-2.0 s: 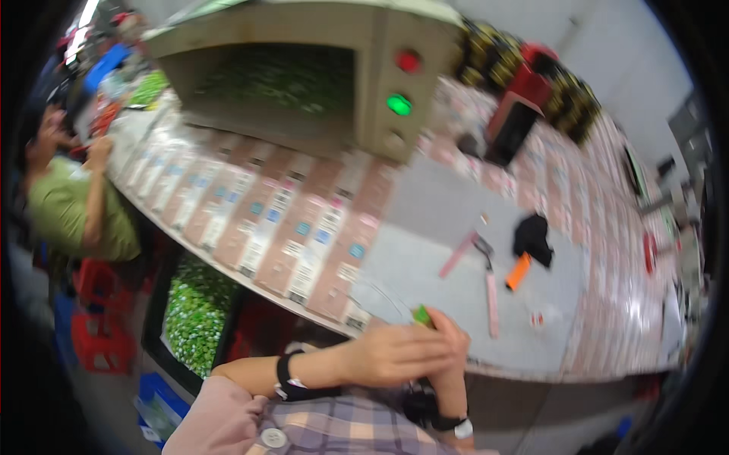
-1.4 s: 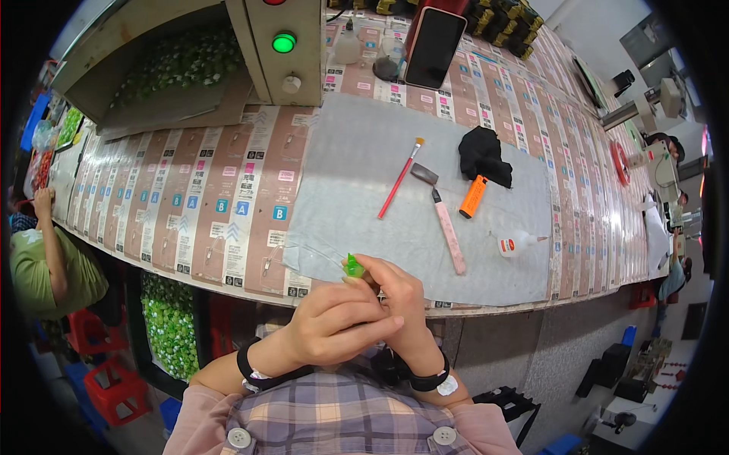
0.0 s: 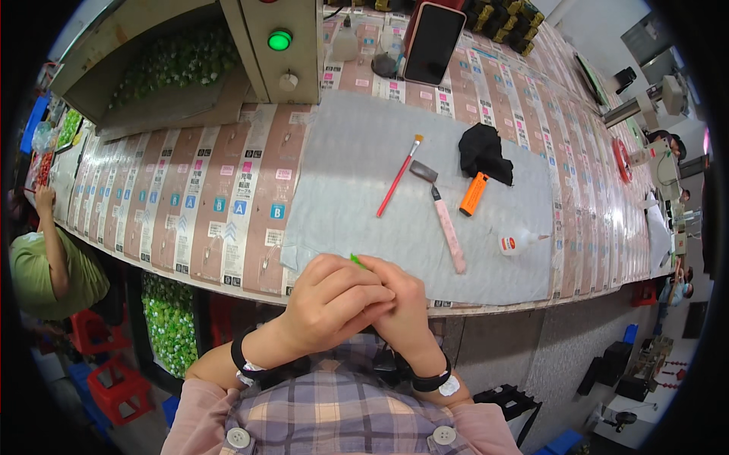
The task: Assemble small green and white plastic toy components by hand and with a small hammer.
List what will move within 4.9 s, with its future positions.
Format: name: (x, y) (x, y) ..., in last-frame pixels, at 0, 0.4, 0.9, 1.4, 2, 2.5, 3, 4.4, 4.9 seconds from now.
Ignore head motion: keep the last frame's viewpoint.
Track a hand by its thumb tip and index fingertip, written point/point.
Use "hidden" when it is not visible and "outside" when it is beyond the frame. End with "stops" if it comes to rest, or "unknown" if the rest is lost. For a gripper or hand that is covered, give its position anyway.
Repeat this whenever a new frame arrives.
small green plastic toy piece: (357, 260) (351, 268) (371, 260) hidden hidden hidden (396, 231) (375, 251) (370, 255)
left hand: (382, 305)/(382, 295) (376, 320)/(400, 311) (391, 317)/(410, 306) (411, 302)/(421, 300) (415, 305)/(422, 303) (420, 307)/(425, 300) (404, 316)/(418, 307) (394, 315)/(420, 314) (394, 312)/(420, 308)
right hand: (356, 292)/(356, 256) (353, 292)/(354, 261) (368, 283)/(371, 261) (365, 255)/(359, 240) (352, 252)/(345, 236) (356, 258)/(351, 239) (385, 273)/(380, 260) (373, 279)/(369, 262) (369, 274)/(371, 258)

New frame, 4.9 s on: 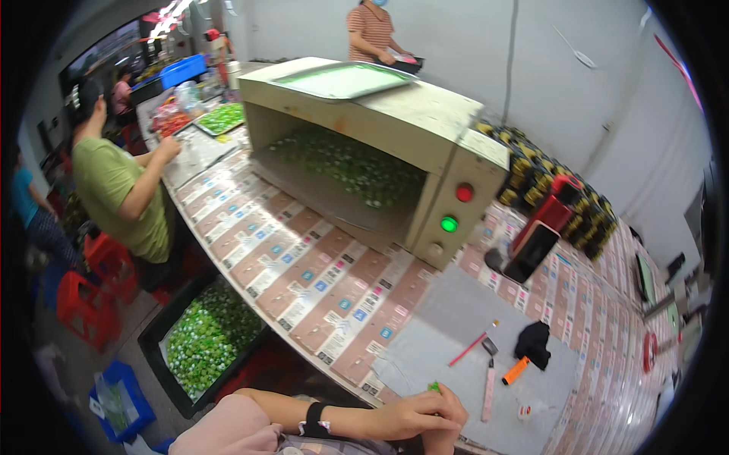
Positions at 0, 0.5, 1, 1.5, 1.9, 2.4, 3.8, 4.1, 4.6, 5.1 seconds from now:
small green plastic toy piece: (434, 387) (429, 391) (429, 394) (428, 394) (442, 385) (415, 352) (417, 349) (416, 347) (431, 350) (428, 350)
left hand: (437, 425)/(459, 426) (425, 430)/(453, 431) (428, 440)/(454, 438) (424, 438)/(447, 434) (428, 426)/(447, 423) (405, 379)/(413, 376) (418, 378)/(427, 375) (417, 379)/(426, 374) (425, 409)/(439, 386) (425, 404)/(437, 391)
right hand: (426, 398)/(434, 389) (420, 402)/(434, 386) (419, 402)/(434, 388) (422, 407)/(433, 388) (433, 392)/(446, 380) (409, 367)/(422, 354) (410, 363)/(425, 349) (410, 361)/(422, 350) (425, 362)/(434, 355) (423, 359)/(432, 351)

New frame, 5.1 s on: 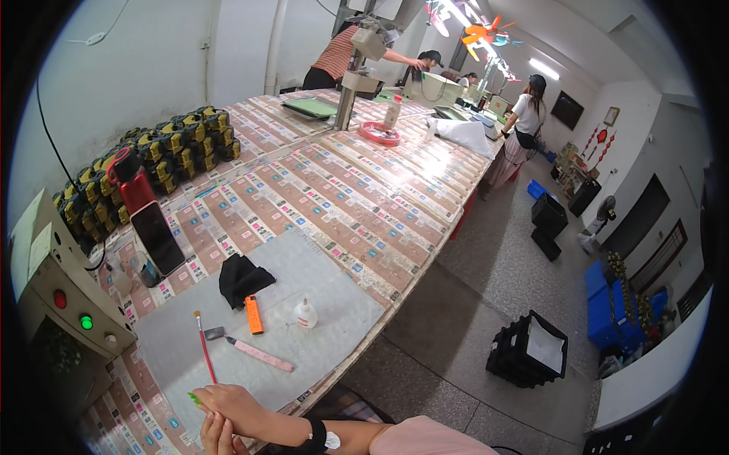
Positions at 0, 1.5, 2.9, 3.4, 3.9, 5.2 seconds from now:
small green plastic toy piece: (195, 398) (193, 404) (195, 405) (202, 410) (210, 416) (242, 423)
left hand: (235, 435)/(225, 418) (221, 424)/(216, 418) (227, 428)/(223, 420) (235, 431)/(233, 424) (276, 444)/(255, 426) (243, 431)/(229, 413)

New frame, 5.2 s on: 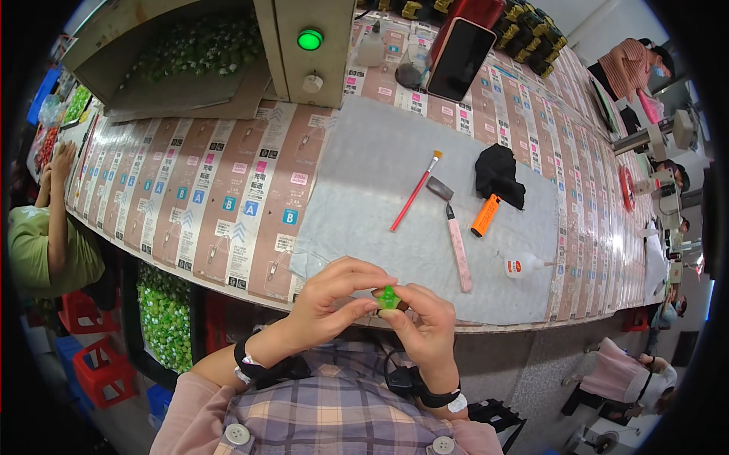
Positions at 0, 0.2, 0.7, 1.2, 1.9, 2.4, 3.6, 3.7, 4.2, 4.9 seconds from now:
small green plastic toy piece: (388, 299) (389, 299) (387, 304) (388, 305) (380, 300) (385, 296) hidden hidden (359, 293) (356, 293)
left hand: (377, 307)/(391, 280) (377, 306)/(390, 283) (377, 313)/(388, 292) (377, 314)/(388, 292) (371, 304)/(383, 285) (380, 315)/(386, 283) (400, 340)/(421, 310) (396, 341)/(418, 322) (378, 343)/(399, 348) (374, 352)/(395, 348)
right hand: (378, 310)/(383, 286) (379, 312)/(385, 288) (379, 317)/(382, 294) (378, 319)/(379, 298) (374, 313)/(377, 290) (377, 309)/(380, 286) (370, 309)/(380, 303) (365, 316)/(373, 304) (371, 315)/(372, 304) (375, 318)/(378, 313)

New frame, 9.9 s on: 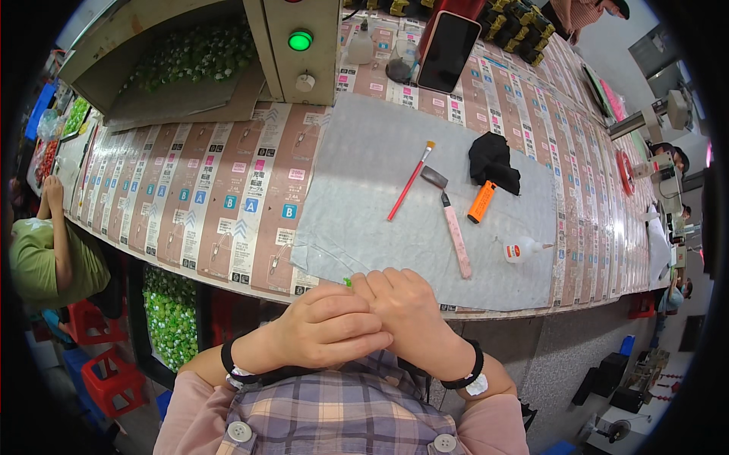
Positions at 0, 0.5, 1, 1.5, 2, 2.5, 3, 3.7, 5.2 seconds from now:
left hand: (369, 340)/(385, 335) (366, 341)/(384, 335) (369, 341)/(382, 338) (373, 344)/(384, 339) (375, 342)/(390, 334) (372, 345)/(387, 338) (361, 330)/(389, 327) (364, 315)/(382, 320) (390, 338)/(398, 300)
right hand: (367, 307)/(368, 298) (365, 307)/(367, 299) (365, 304)/(367, 297) (365, 305)/(368, 296) (365, 304)/(368, 294) (366, 304)/(370, 292) (354, 299)/(362, 292) (339, 288)/(345, 282) (350, 285)/(347, 272)

